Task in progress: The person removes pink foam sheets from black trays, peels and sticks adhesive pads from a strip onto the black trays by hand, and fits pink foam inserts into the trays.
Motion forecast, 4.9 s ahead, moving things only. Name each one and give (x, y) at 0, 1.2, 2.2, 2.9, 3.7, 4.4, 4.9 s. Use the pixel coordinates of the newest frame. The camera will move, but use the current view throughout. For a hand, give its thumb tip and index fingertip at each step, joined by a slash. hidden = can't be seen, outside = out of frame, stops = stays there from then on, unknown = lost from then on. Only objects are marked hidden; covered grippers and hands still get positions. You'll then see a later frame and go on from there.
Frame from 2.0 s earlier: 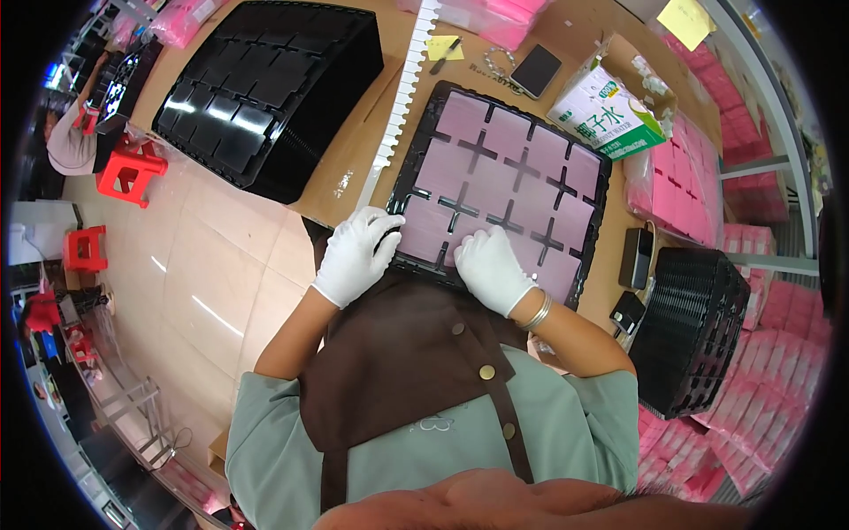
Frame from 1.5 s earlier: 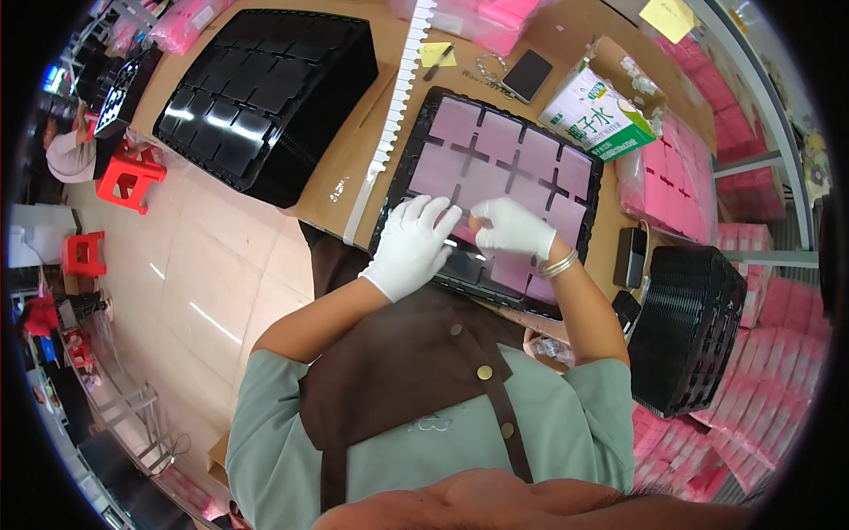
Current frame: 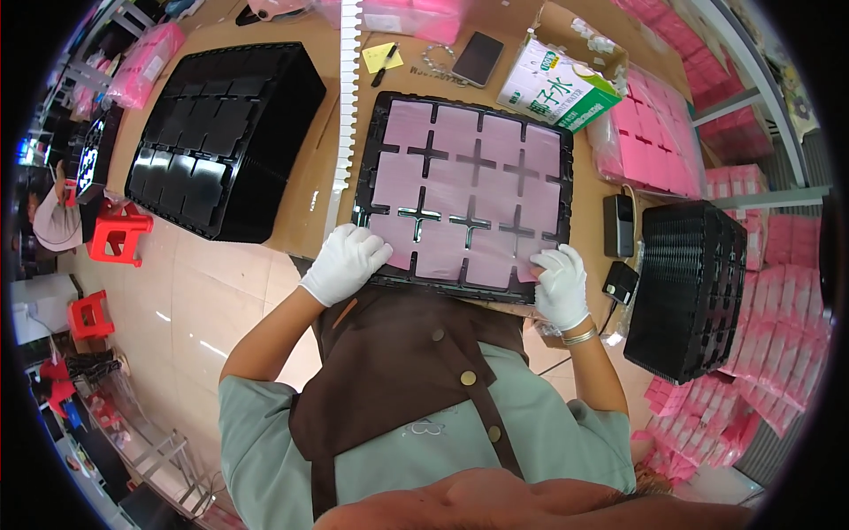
pink foam sheet: (472, 193) (475, 181) (495, 52) (479, 176) (469, 196) (467, 195) (474, 151)
left hand: (375, 259)/(381, 254) (370, 226)/(374, 219) outside (369, 249)/(376, 240) (370, 259)/(375, 248) (366, 270)/(372, 258) (378, 112)/(375, 107)
right hand: (541, 278)/(538, 271) (568, 251)/(570, 245) (642, 66)/(638, 49) (569, 266)/(565, 256) (539, 287)/(537, 275) (550, 291)/(546, 276) (593, 152)/(592, 147)

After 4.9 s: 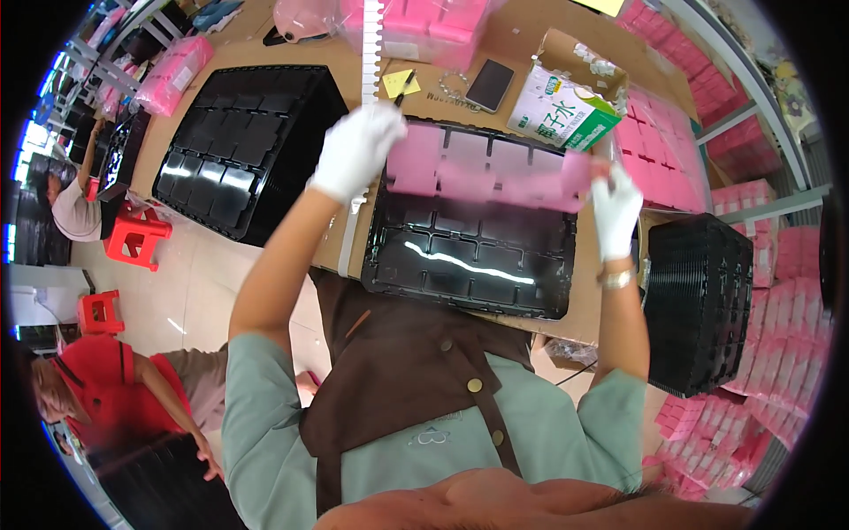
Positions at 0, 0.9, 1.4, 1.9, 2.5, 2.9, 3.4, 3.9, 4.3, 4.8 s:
pink foam sheet: (486, 170) (488, 127) (518, 109) (531, 74) (510, 126) (490, 188) (488, 206) (482, 211) stops
left hand: (400, 132)/(396, 127) (391, 172)/(392, 164) (411, 47)/(409, 39) outside (397, 113)/(401, 105) (391, 229)/(397, 220) (384, 265)/(392, 256) (376, 278)/(385, 270) (372, 284)/(384, 277) (375, 285)/(382, 278)
right hand: (596, 170)/(595, 166) (619, 188)/(615, 175) (653, 102)/(646, 94) (664, 70)/(657, 64) (631, 163)/(625, 153) (579, 254)/(577, 246) (557, 298)/(554, 287) (554, 306)/(552, 294) stops

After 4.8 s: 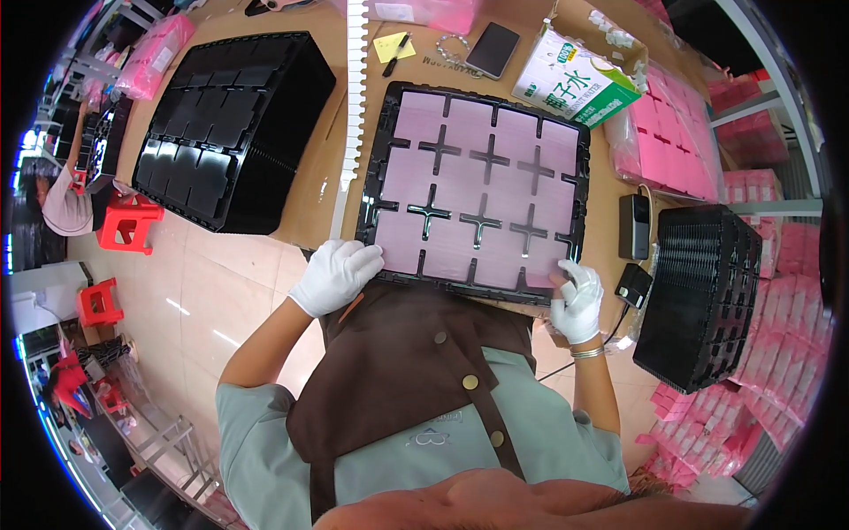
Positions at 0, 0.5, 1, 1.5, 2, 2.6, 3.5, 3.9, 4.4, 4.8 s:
pink foam sheet: (480, 189) (485, 189) (484, 191) (481, 191) (484, 194) (482, 194) (483, 191) (470, 196) (88, 64) hidden
black plastic tray: (479, 191) (479, 191) (479, 191) (479, 191) (479, 191) (479, 191) (479, 191) (470, 200) hidden (187, 114)
left hand: (367, 270)/(375, 262) (330, 233)/(330, 210) (405, 287)/(411, 243) (392, 293)/(398, 260) (416, 221)/(420, 189) (426, 164)/(421, 136) (412, 270)/(418, 239) (373, 223)/(365, 213) (136, 275)/(121, 269) (224, 168)/(221, 145)
right hand: (560, 293)/(557, 281) (616, 276)/(624, 252) (520, 309)/(544, 262) (533, 320)/(545, 281) (560, 226)/(568, 194) (535, 196)/(555, 161) (546, 264)/(548, 239) (582, 245)/(584, 249) (548, 179)/(543, 154) (482, 215)/(472, 204)

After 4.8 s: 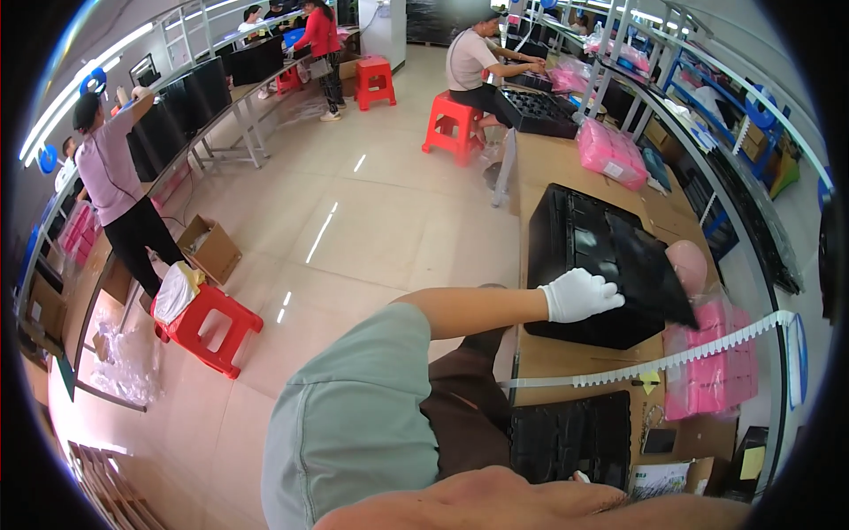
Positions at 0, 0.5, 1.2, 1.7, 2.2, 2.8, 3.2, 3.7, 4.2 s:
black plastic tray: (630, 265) (602, 257) (600, 265) stops
white adhesive pad strip: (690, 355) (690, 355) (669, 367) (658, 333) (652, 332) (655, 330) (644, 347) (629, 338) (648, 357)
small white adhesive pad: hidden hidden hidden (585, 393) (580, 400) (588, 398) (619, 412) stops
small white adhesive pad: hidden hidden hidden hidden hidden hidden (589, 393) (562, 410) (534, 426)
left hand: (601, 305)/(616, 302) (578, 313)/(585, 306) (592, 365)/(607, 359) (604, 373)/(598, 377) (584, 365)/(584, 370) (582, 370)/(579, 375) (593, 375)/(590, 386) (593, 371)/(586, 376) (603, 390)/(598, 397)
right hand: (578, 481)/(584, 472) (556, 484)/(561, 478) (554, 495)/(558, 490) (587, 403)/(590, 401) (593, 402)/(596, 403) (594, 394)/(605, 396) (577, 405)/(579, 406) (520, 431)/(532, 429) (583, 416)/(584, 417)

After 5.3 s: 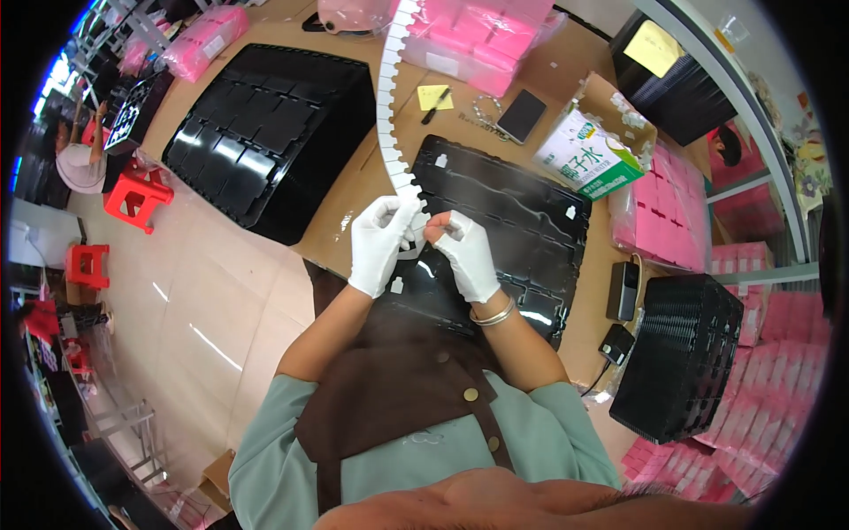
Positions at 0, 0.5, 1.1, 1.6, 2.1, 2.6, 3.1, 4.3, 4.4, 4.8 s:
white adhesive pad strip: (385, 106) (376, 64) (376, 108) (367, 107) (360, 96) (359, 95) (354, 105) (345, 130) (352, 128) (382, 124)
small white adhesive pad: (440, 160) (440, 160) (440, 160) (440, 160) (440, 160) (440, 160) (440, 160) (446, 178) hidden hidden
small white adhesive pad: (570, 212) (570, 212) (570, 212) (570, 212) (571, 216) (568, 213) (509, 190) hidden hidden hidden
small white adhesive pad: (422, 221) (495, 244) (527, 305) (543, 339) hidden hidden hidden hidden hidden hidden
left hand: (413, 203)/(416, 206) (375, 186)/(384, 182) (379, 192)/(389, 189) (371, 192)/(382, 190) (359, 196)/(368, 197) (360, 198)/(367, 199) (358, 190)/(365, 191) (347, 198)/(354, 194) (346, 189)/(352, 182) (361, 195)/(358, 178)
right hand: (426, 232)/(427, 229) (502, 248)/(509, 246) (543, 327)/(545, 326) (553, 336)/(552, 332) (577, 211)/(575, 211) (576, 210)/(573, 212) (528, 185)/(525, 185) (459, 174)/(454, 179) (443, 223)/(436, 229) (418, 282)/(413, 281)

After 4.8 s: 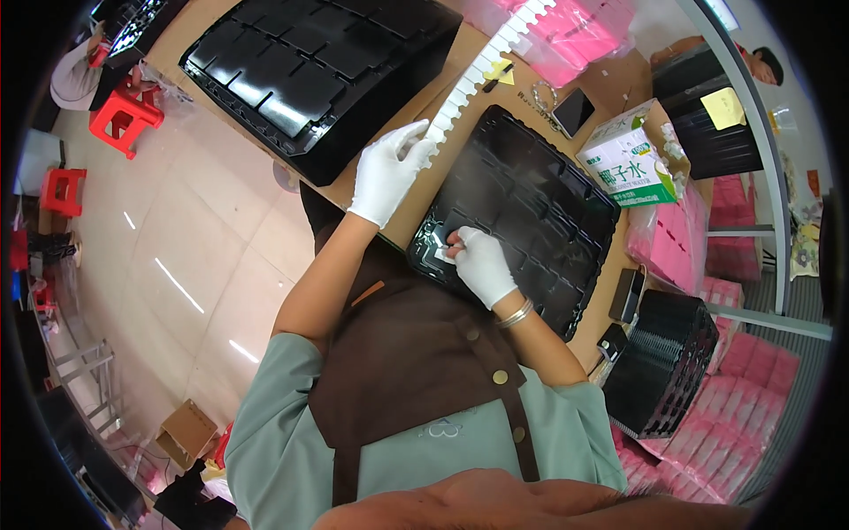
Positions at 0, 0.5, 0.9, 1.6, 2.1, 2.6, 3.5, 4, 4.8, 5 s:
white adhesive pad strip: (472, 79) (671, 98) stops
pink foam sheet: hidden hidden (689, 230) (678, 232) (621, 211) (533, 210) (544, 195) (641, 207) (535, 226) (534, 228)
left hand: (431, 145)/(427, 127) (402, 181)/(395, 156) (367, 191)/(364, 170) (412, 177)/(418, 165) (523, 191)/(529, 206) (475, 172)/(478, 178) (512, 138)/(517, 142) (548, 106)/(547, 113) (477, 189)/(457, 163) (462, 224)/(450, 160)
right hand: (459, 249)/(453, 246) (470, 245)/(469, 245) (676, 148)/(675, 147) (681, 243)/(680, 241) (558, 237)/(554, 231) (591, 271)/(595, 279) (569, 241)/(565, 256) (698, 259)/(690, 249) (582, 271)/(576, 266) (575, 275)/(574, 268)

